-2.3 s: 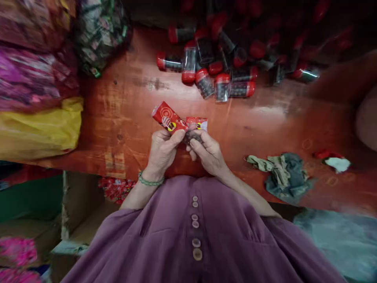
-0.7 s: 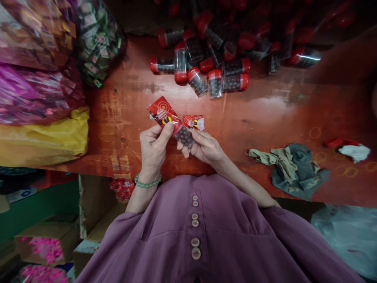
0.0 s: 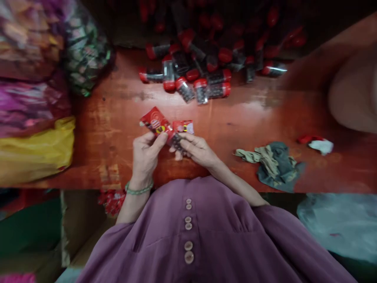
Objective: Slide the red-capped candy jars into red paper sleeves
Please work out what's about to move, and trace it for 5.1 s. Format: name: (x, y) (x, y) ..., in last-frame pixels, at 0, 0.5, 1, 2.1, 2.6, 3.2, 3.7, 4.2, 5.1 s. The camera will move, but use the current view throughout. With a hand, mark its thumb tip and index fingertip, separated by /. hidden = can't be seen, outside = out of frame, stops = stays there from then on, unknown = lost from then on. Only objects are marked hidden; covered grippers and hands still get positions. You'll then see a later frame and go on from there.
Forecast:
red printed paper sleeve: (156, 123) (164, 123) (179, 122) (195, 131) (179, 120) (180, 116) (184, 118) (178, 117) (178, 111)
red-capped candy jar: (176, 140) (183, 140) (189, 138) (211, 150) (201, 143) (200, 141) (199, 135) (199, 132) (197, 131)
left hand: (164, 134)/(165, 138) (179, 136)/(172, 132) (193, 135)/(187, 133) (209, 147)/(206, 144) (195, 134)/(195, 138) (198, 132)/(197, 136) (200, 132)/(198, 133) (196, 128)/(194, 123) (190, 126)/(191, 113)
right hand: (175, 143)/(168, 140) (176, 147)/(174, 132) (184, 143)/(182, 123) (223, 150)/(201, 139) (211, 134)/(192, 139) (205, 129)/(190, 136) (202, 135)/(190, 132) (194, 137)/(191, 129) (211, 113)/(187, 128)

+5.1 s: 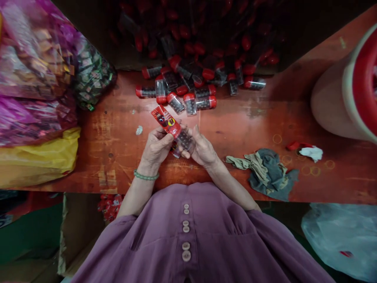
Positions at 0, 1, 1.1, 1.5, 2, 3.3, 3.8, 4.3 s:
red printed paper sleeve: (166, 121) (167, 123) (168, 127) (163, 126) (162, 131) (190, 119) (189, 117) (188, 122)
red-capped candy jar: (184, 138) (185, 138) (185, 139) (182, 138) (181, 144) (198, 134) (202, 137) hidden
left hand: (175, 134)/(179, 123) (179, 131)/(181, 131) (180, 133)/(183, 134) (178, 132)/(178, 129) (180, 138)/(182, 134) (204, 132)/(197, 130) (202, 131)/(195, 128) (200, 132)/(198, 131)
right hand: (195, 122)/(177, 136) (178, 141)/(177, 140) (179, 142)/(177, 141) (178, 142)/(173, 136) (176, 148)/(178, 150) (191, 134)/(192, 118) (196, 143)/(196, 122) unknown

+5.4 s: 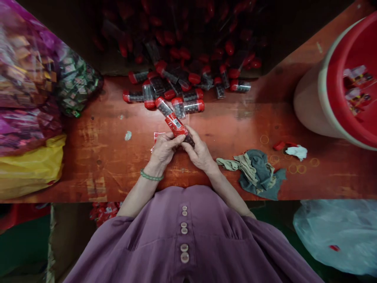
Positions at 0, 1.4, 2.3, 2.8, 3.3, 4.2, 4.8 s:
left hand: (187, 136)/(186, 135) (188, 134)/(183, 131) (181, 130)/(180, 133) (186, 132)/(183, 132) (183, 129)/(185, 127) (182, 127)/(186, 128) (184, 129)/(182, 130)

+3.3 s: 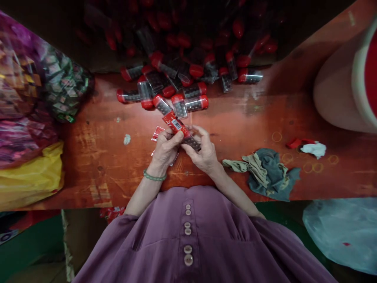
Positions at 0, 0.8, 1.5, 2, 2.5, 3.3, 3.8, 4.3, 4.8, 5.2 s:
red printed paper sleeve: (175, 124) (176, 126) (175, 127) (170, 130) (178, 127) (184, 125) (178, 131) (176, 134) (182, 138) (178, 144)
red-capped candy jar: (190, 141) (192, 142) (193, 140) (191, 142) (194, 139) (193, 136) (191, 141) (190, 142) (188, 143) (182, 145)
left hand: (186, 134)/(187, 130) (184, 131)/(189, 130) (186, 133)/(184, 133) (188, 134)/(182, 132) (189, 137)/(188, 132) (191, 137)/(194, 135) (185, 138)/(186, 136) (186, 139)/(184, 135) (188, 142)/(190, 144) (188, 151)/(189, 151)
right hand: (182, 146)/(189, 126) (186, 145)/(187, 134) (188, 143)/(189, 130) (186, 148)/(186, 127) (186, 145)/(187, 125) (193, 139)/(190, 125) (185, 147)/(185, 130) (182, 150)/(185, 132) (183, 153)/(185, 128) (184, 156)/(186, 142)

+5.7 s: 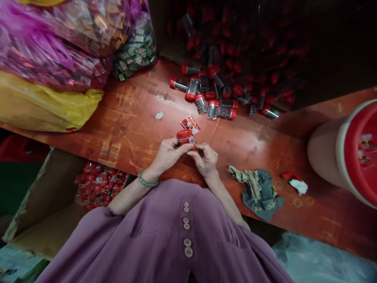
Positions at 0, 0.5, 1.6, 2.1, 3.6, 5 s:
red printed paper sleeve: (186, 138) (131, 153) hidden hidden hidden hidden
red-capped candy jar: (187, 141) (133, 155) hidden hidden hidden hidden
red-capped candy jar: (227, 113) (227, 113) (227, 113) (227, 113) (224, 142) (222, 139)
red printed paper sleeve: hidden (184, 139) (184, 139) (184, 139) (185, 133) (194, 137)
crumpled grey and beige rag: (259, 190) (259, 190) (251, 183) (254, 181) (257, 187) (257, 187)
left hand: (193, 144)/(192, 144) (136, 155)/(143, 155) (172, 169)/(173, 152) (245, 178)/(238, 175) (187, 144)/(191, 141) (196, 142)/(192, 143)
right hand: (185, 150)/(190, 148) (169, 162)/(173, 159) (252, 182)/(256, 170) (253, 179)/(252, 181) (216, 143)/(229, 131) (228, 138)/(227, 127)

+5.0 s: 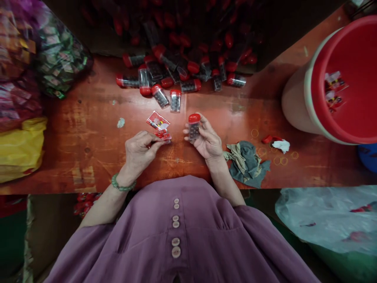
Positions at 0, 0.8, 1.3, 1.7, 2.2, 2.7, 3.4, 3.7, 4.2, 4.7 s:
red-capped candy jar: (194, 128) (190, 156) (187, 153) (177, 148) (169, 147) (167, 144) (166, 141) (156, 140) (143, 149) (57, 226)
red printed paper sleeve: (163, 136) (175, 149) (174, 150) (161, 137) (142, 138) (138, 137) (148, 132) (143, 133) (138, 147) (57, 225)
left hand: (165, 141)/(162, 143) (171, 151)/(173, 152) (173, 155)/(182, 154) (167, 157)/(159, 132) (156, 143)/(157, 142) (153, 141)/(157, 137) (155, 138)/(158, 139) (148, 135)/(156, 136) (145, 153)/(148, 151) (81, 222)/(71, 230)
right hand: (197, 126)/(194, 114) (186, 149)/(176, 143) (181, 147)/(175, 146) (177, 139)/(170, 136) (165, 152)/(164, 143) (164, 150)/(162, 143) (159, 147)/(163, 137) (156, 146)/(162, 138) (146, 164)/(159, 158) (158, 143)/(159, 130)

